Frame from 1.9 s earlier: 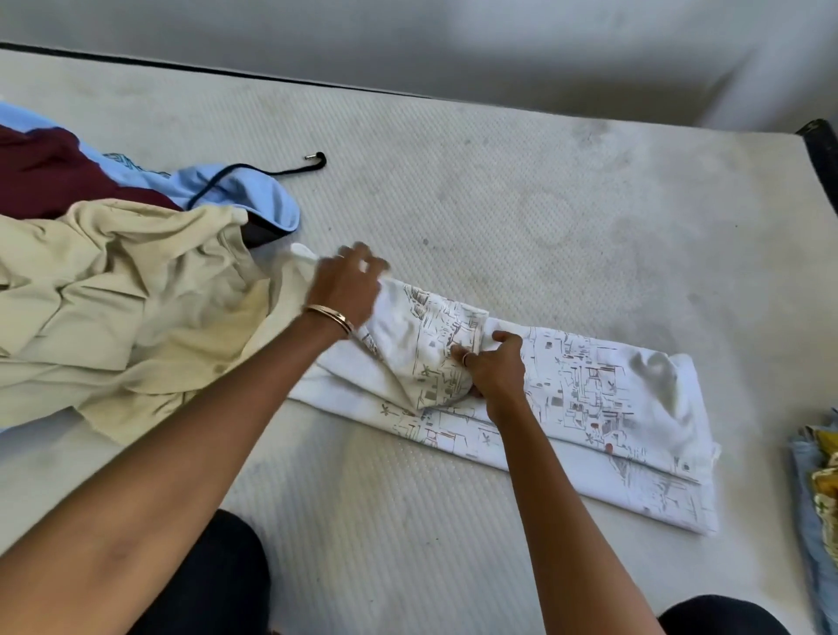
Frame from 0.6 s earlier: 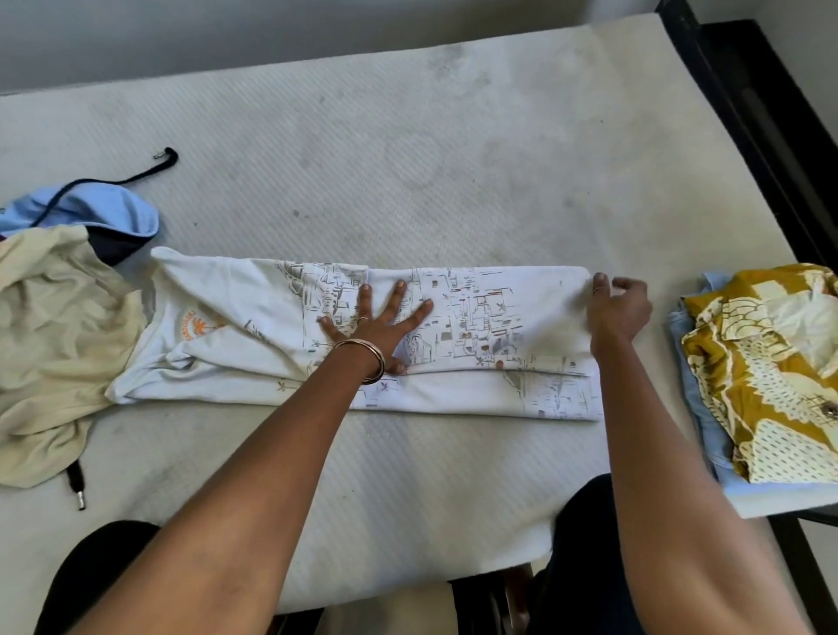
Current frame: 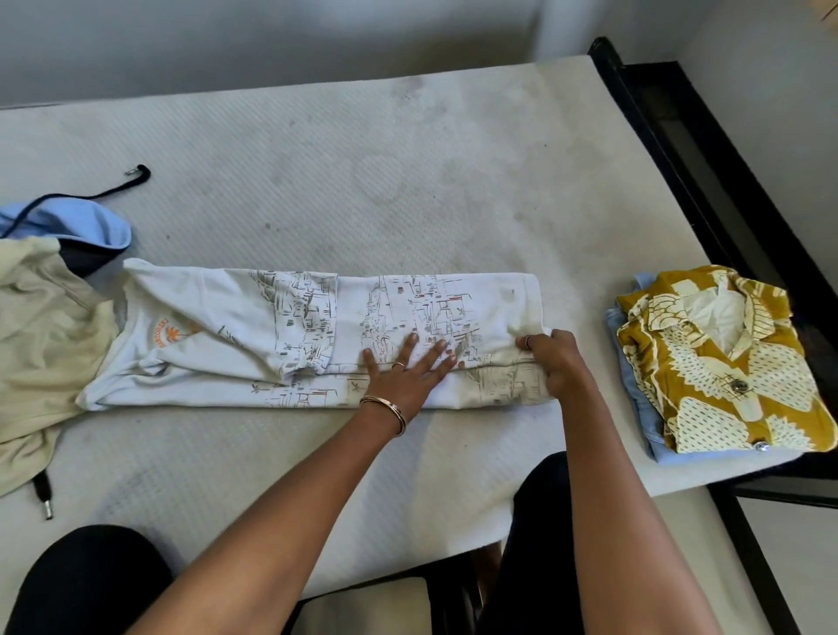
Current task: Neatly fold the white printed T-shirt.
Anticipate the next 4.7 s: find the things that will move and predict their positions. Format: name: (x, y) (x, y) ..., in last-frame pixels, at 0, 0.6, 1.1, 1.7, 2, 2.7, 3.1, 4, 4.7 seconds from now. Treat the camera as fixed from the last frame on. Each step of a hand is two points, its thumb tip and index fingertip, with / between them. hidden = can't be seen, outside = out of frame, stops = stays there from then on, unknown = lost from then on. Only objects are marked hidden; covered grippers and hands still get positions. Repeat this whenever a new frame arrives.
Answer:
white printed T-shirt: (334, 338) (288, 335) (284, 338) (271, 336) (237, 331) (206, 341) (222, 347) (197, 292) (324, 410)
left hand: (399, 386)/(455, 357) (370, 322)/(361, 333) (355, 339)/(340, 317) (387, 316)/(383, 333) (268, 296)/(266, 293) (122, 334)/(101, 305) (190, 326)/(175, 292) (145, 334)/(184, 324) (267, 415)/(223, 405)
right hand: (518, 345)/(523, 342) (365, 362)/(359, 342) (422, 344)/(445, 334) (376, 343)/(384, 335) (360, 330)/(343, 314) (223, 311)/(279, 297) (253, 266)/(269, 269) (167, 333)/(124, 296) (353, 398)/(380, 385)

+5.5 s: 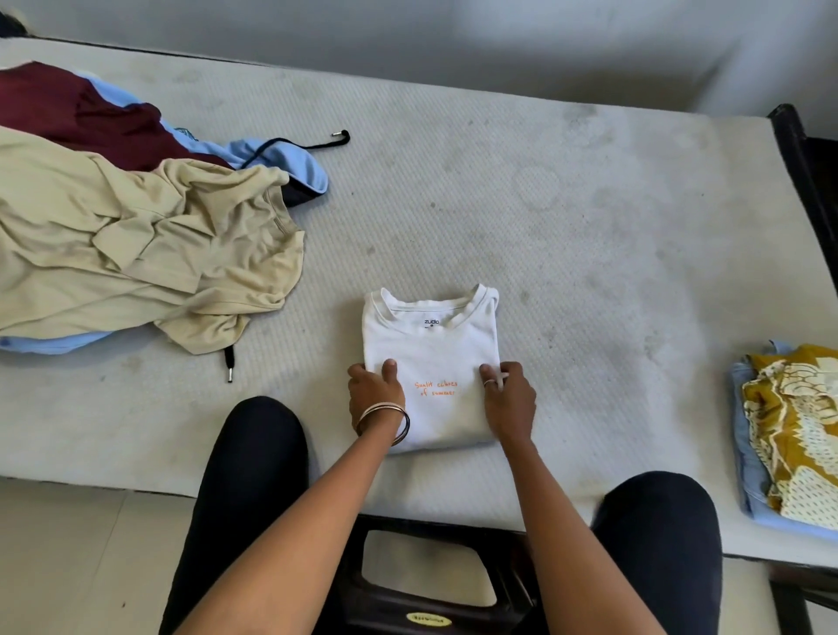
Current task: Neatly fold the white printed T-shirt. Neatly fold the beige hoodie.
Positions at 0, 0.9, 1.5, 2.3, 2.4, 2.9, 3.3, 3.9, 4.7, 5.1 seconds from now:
white printed T-shirt: (432, 371) (454, 380) (748, 303) (791, 285) stops
beige printed hoodie: (131, 246) (131, 246) (131, 246) (131, 246) (131, 246) (131, 246) (131, 246) (96, 238) (483, 269) (516, 215)
left hand: (386, 366)/(366, 378) (418, 357)/(417, 355) (710, 305)/(694, 279) (706, 336)/(704, 307) (681, 328)/(684, 313) (408, 317)/(430, 313) (146, 313)/(117, 283) (101, 156)/(115, 168) (547, 64)/(476, 12) (674, 28)/(634, 33)
right hand: (491, 372)/(500, 374) (491, 367)/(496, 368) (816, 302)/(817, 284) (778, 324)/(765, 313) (753, 315)/(739, 305) (533, 315)/(514, 296) (334, 281)/(333, 272) (314, 280)/(316, 274) outside outside

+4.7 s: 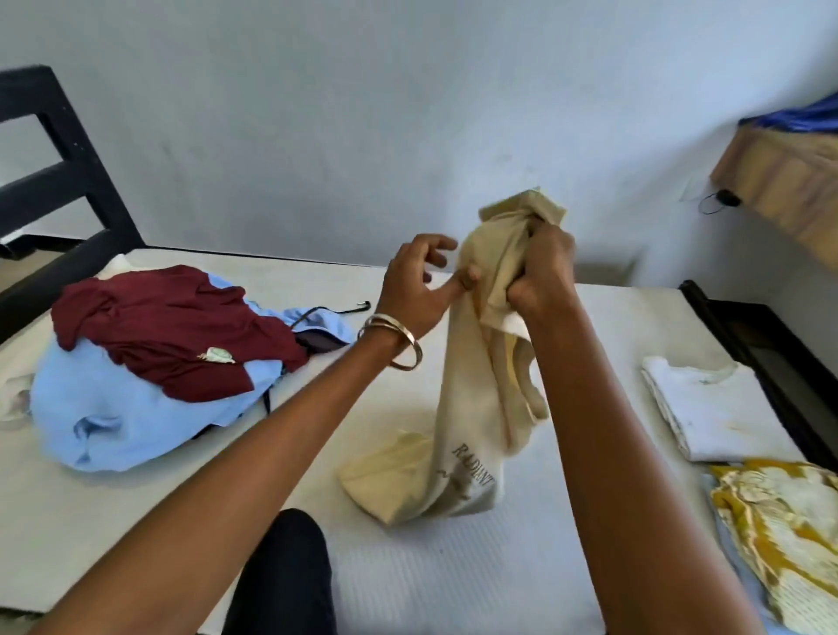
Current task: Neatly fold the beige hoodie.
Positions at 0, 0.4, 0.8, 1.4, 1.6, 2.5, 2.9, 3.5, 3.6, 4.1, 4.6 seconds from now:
beige printed hoodie: (471, 380) (479, 338) (553, 251) (489, 362) (482, 381) (449, 349) (525, 401) (516, 393) (510, 408) (456, 365) (470, 402)
left hand: (483, 274)/(454, 253) (540, 259)/(528, 258) (508, 307)/(496, 307) (484, 202)/(519, 207) (538, 283)/(500, 246) (374, 222)/(383, 209) (471, 388)/(480, 330) (488, 319)/(507, 302) (486, 295)/(499, 284) (461, 230)/(469, 224) (376, 437)/(373, 429)
right hand: (525, 238)/(506, 227) (582, 161)/(588, 152) (669, 74)/(665, 46) (517, 374)/(517, 370) (521, 321)/(530, 340) (542, 335)/(534, 353) (536, 289)/(524, 304) (588, 276)/(580, 280) (558, 291)/(574, 268) (600, 288)/(588, 280) (596, 454)/(582, 450)

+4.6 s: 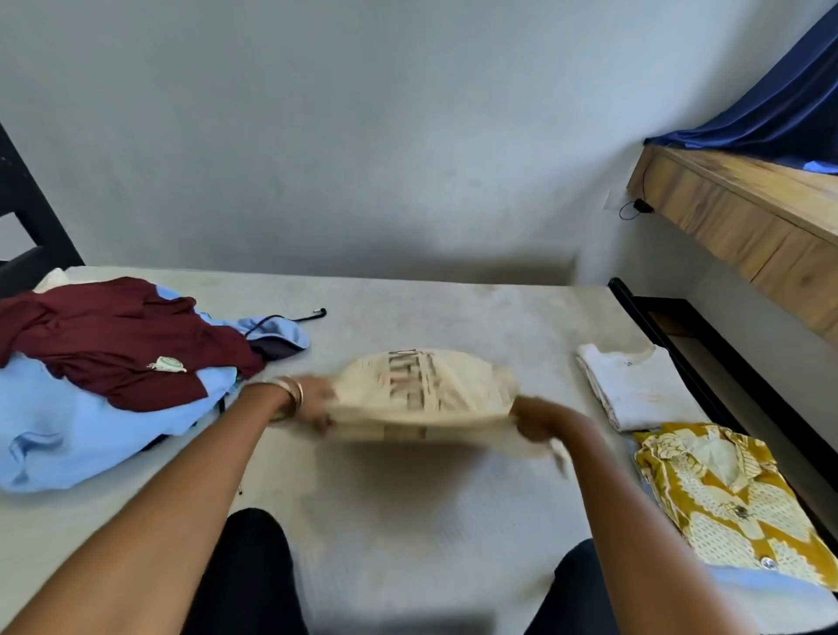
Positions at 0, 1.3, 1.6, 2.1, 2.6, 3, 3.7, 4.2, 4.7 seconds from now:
beige printed hoodie: (422, 395) (405, 338) (402, 425) (396, 419) (397, 409) (397, 398) (406, 417) (412, 430) (391, 422)
left hand: (328, 424)/(326, 418) (319, 399)/(314, 377) (310, 486)/(312, 471) (271, 491)/(283, 474) (282, 447)/(279, 436) (311, 418)/(294, 403) unknown
right hand: (527, 424)/(517, 423) (538, 406)/(518, 382) (528, 526)/(530, 517) (524, 519)/(514, 518) (540, 475)/(530, 479) (510, 464)/(524, 475) unknown

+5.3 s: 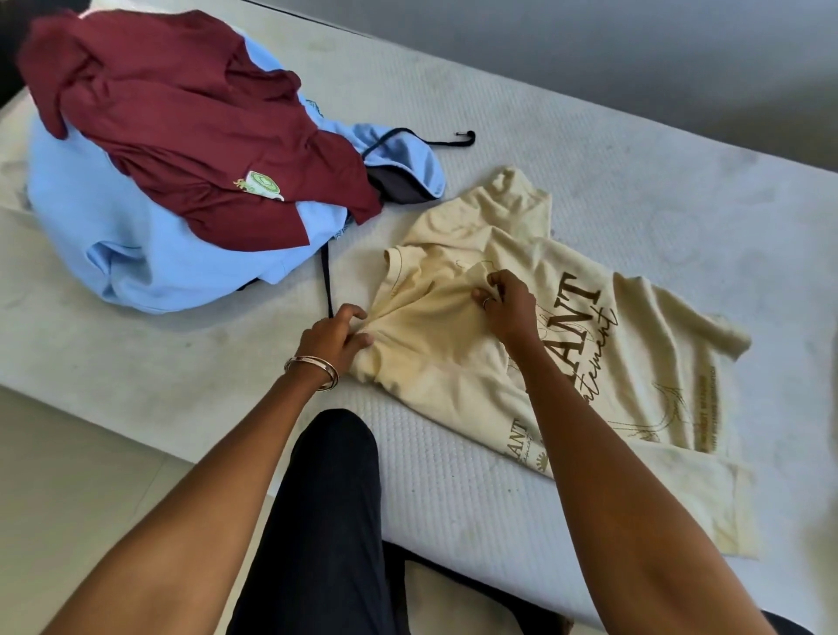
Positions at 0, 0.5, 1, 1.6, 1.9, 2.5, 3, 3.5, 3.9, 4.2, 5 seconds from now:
left hand: (372, 341)/(361, 319) (388, 364)/(364, 348) (346, 318)/(343, 316) (398, 345)/(407, 362) (343, 306)/(389, 362) (381, 342)/(378, 345) (413, 357)/(393, 327) (447, 393)/(482, 374) (483, 417)/(503, 392) (490, 435)/(516, 398) (474, 431)/(510, 387)
right hand: (476, 287)/(487, 281) (450, 335)/(469, 328) (432, 408)/(420, 391) (468, 309)/(489, 298) (498, 358)/(492, 365) (532, 359)/(532, 362) (535, 335)/(542, 347) (548, 386)/(554, 360) (599, 442)/(617, 443) (718, 438)/(719, 459) (668, 484)/(734, 514)

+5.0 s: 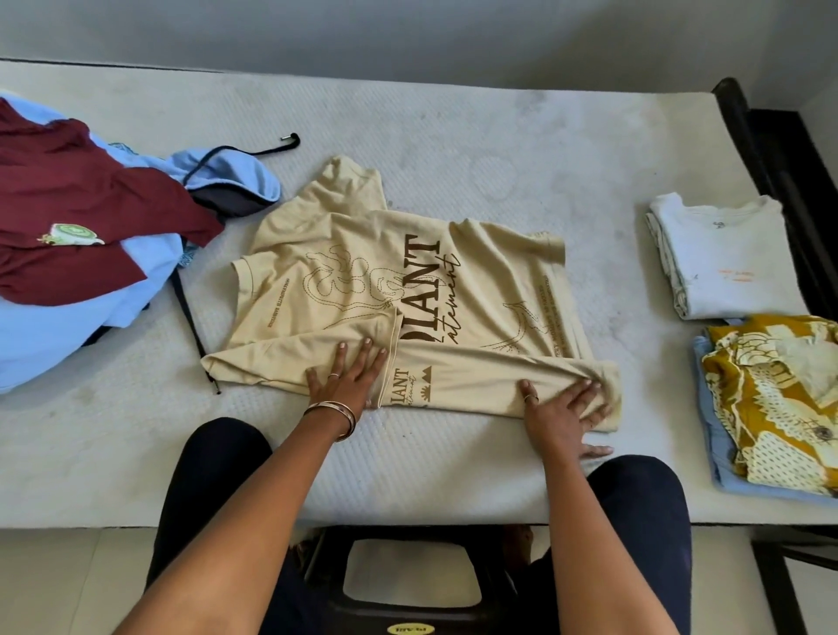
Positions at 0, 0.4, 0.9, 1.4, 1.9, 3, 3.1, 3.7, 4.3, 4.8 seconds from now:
beige printed hoodie: (412, 312) (415, 310) (415, 313) (418, 320) (413, 327) (406, 341) stops
left hand: (364, 397)/(382, 347) (372, 360)/(378, 332) (368, 234)/(402, 199) (370, 223)/(358, 204) (328, 236)/(322, 220) (396, 321)/(404, 292) (398, 324)/(403, 290) (422, 367)/(433, 328) (456, 359)/(464, 344) (465, 369)/(478, 329)
right hand: (528, 380)/(587, 386) (449, 377)/(451, 343) (499, 253)/(499, 218) (531, 236)/(537, 213) (575, 269)/(571, 263) (573, 288)/(581, 296) (608, 276)/(610, 286) (594, 311)/(603, 303) (588, 333)/(598, 322) (518, 339)/(525, 304)

